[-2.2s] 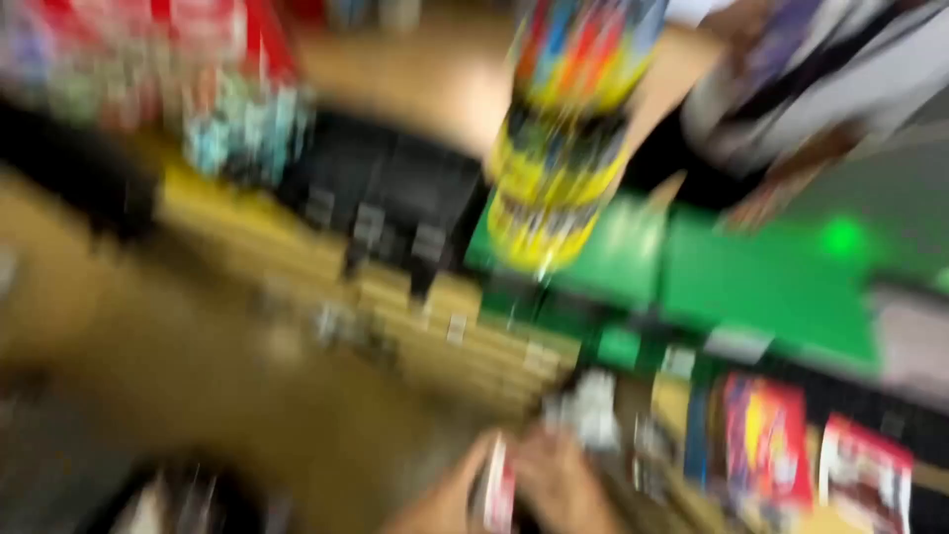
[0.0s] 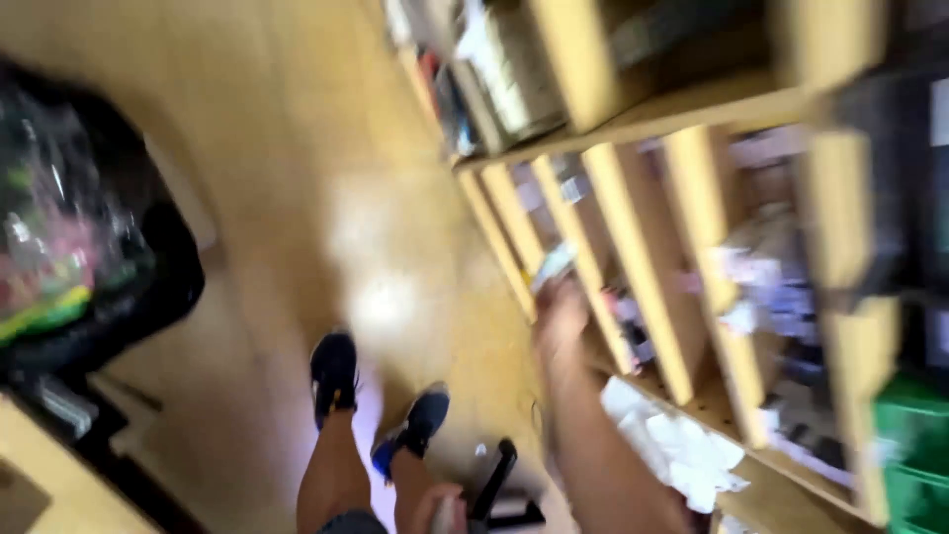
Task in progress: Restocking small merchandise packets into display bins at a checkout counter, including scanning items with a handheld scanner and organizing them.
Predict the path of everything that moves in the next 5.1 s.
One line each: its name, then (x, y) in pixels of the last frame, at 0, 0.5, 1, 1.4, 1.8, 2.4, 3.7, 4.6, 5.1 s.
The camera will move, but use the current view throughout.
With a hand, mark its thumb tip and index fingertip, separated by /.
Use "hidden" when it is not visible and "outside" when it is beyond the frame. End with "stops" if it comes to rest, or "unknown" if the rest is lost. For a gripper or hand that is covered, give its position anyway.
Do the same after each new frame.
black and white cigarette pack: (553, 267) hidden hidden hidden outside outside outside outside outside

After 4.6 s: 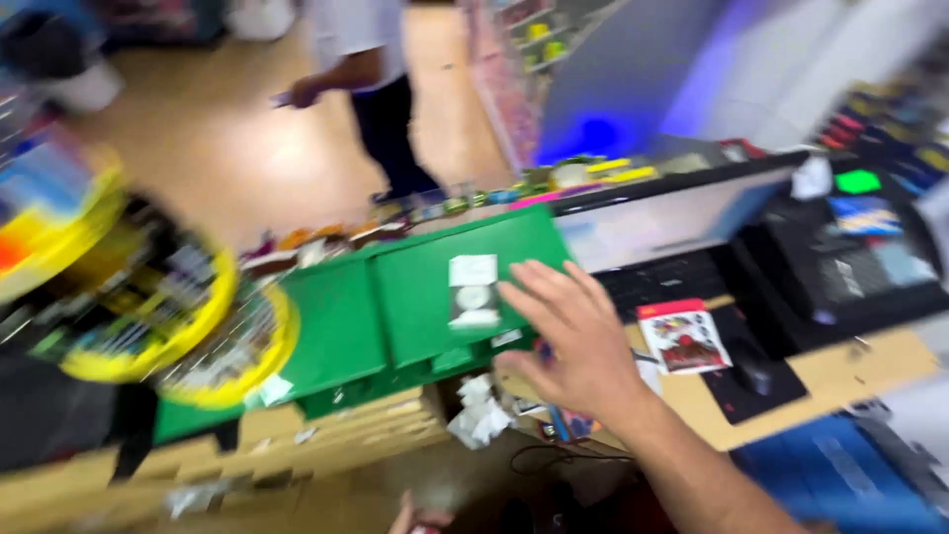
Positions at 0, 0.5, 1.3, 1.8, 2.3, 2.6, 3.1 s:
right hand: (509, 351)/(511, 284) (654, 285)/(652, 280) outside outside outside outside outside

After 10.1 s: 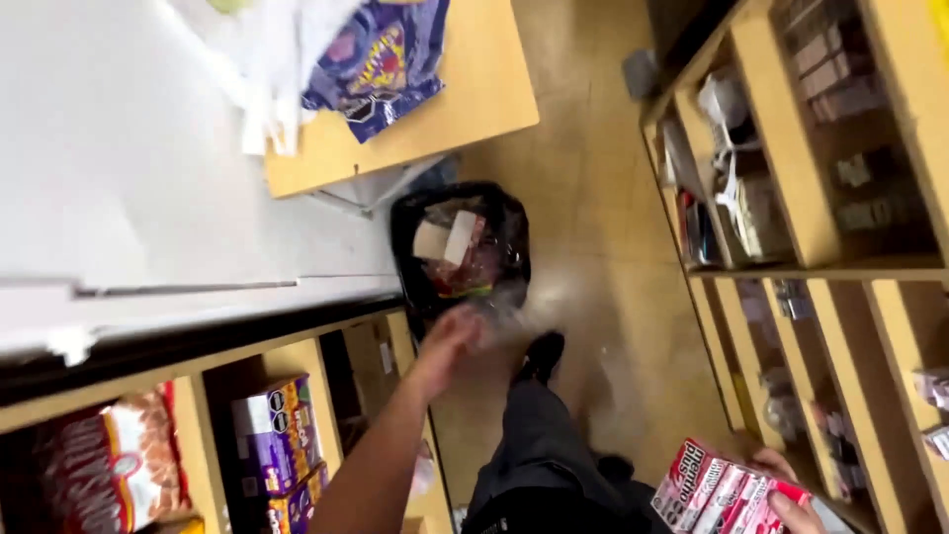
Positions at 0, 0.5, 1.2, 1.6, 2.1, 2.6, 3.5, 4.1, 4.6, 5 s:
pink box of gum packets: (730, 498) outside outside outside outside outside outside outside outside outside
left hand: (471, 327)/(466, 314) (564, 371)/(566, 363) outside outside outside outside outside outside outside outside
right hand: (782, 514)/(766, 471) (695, 478)/(706, 449) outside outside outside outside outside outside outside outside

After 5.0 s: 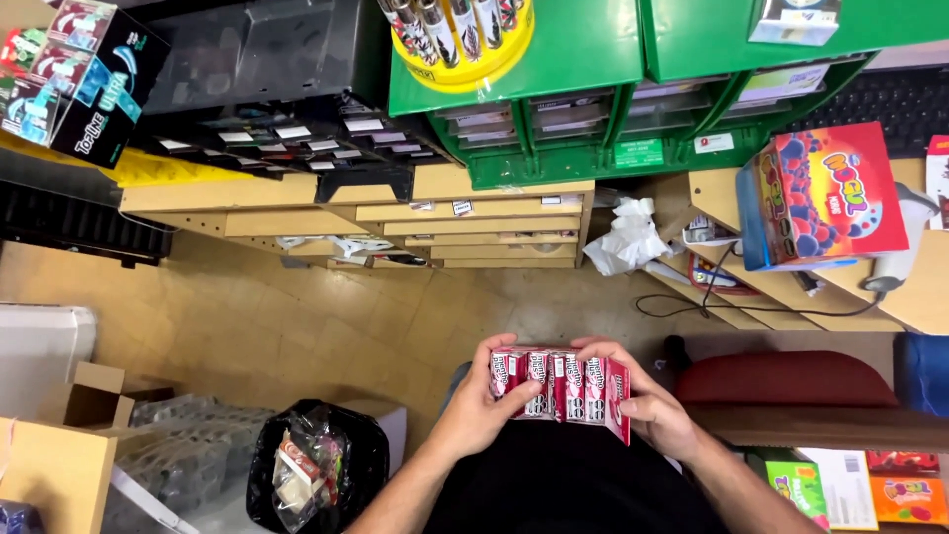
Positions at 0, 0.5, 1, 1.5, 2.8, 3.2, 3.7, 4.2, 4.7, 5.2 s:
pink box of gum packets: (559, 387) (559, 391) (559, 395) (563, 396) (558, 386) (552, 361) (565, 329) (729, 357) (837, 357) (851, 333)
red and blue Mogul candy box: (823, 196) (823, 196) (823, 196) (823, 196) (823, 196) (823, 196) (823, 196) (822, 193) (857, 187) (857, 187)
left hand: (535, 384)/(515, 340) (523, 385)/(515, 340) (524, 392)/(511, 347) (513, 395)/(509, 342) (522, 372)/(522, 348) (548, 329)/(544, 297) (566, 259)/(573, 263) (809, 157)/(751, 168) (765, 109)/(769, 131) (809, 124)/(782, 147)
right hand: (621, 408)/(579, 361) (620, 407)/(580, 361) (620, 414)/(578, 367) (625, 412)/(582, 366) (612, 415)/(588, 362) (636, 375)/(600, 355) (547, 379)/(561, 318) (679, 404)/(707, 360) (803, 398)/(815, 355) (826, 379)/(825, 338)

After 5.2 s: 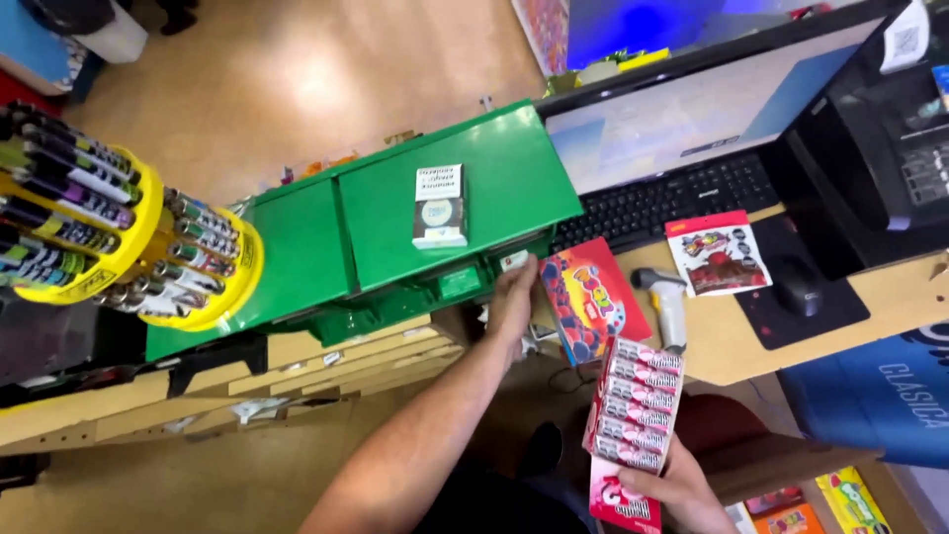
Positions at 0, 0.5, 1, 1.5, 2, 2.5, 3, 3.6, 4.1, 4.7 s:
pink box of gum packets: (635, 423) (697, 450) (684, 446) (647, 414) (634, 406) (626, 379) (622, 346) (531, 303) (503, 250) hidden
red and blue Mogul candy box: (593, 301) (612, 301) (653, 283) stops
white box of gum packets: hidden hidden hidden (511, 260) (528, 279) (519, 282) (514, 334) (425, 433) (408, 435) (427, 411)
left hand: (532, 266)/(533, 277) (613, 311)/(597, 293) (521, 250)/(533, 265) (507, 254)/(517, 255) (534, 296)/(542, 285) (506, 287)/(506, 290) (509, 363)/(502, 308) (421, 459)/(415, 408) (401, 462)/(395, 409) (280, 327)/(288, 329)
right hand: (619, 478)/(625, 428) (675, 498)/(683, 461) (658, 501)/(668, 464) (628, 474)/(634, 429) (625, 463)/(629, 419) (614, 437)/(621, 396) (622, 402)/(617, 365) (540, 320)/(532, 314) (502, 285)/(479, 298) (424, 394)/(423, 406)

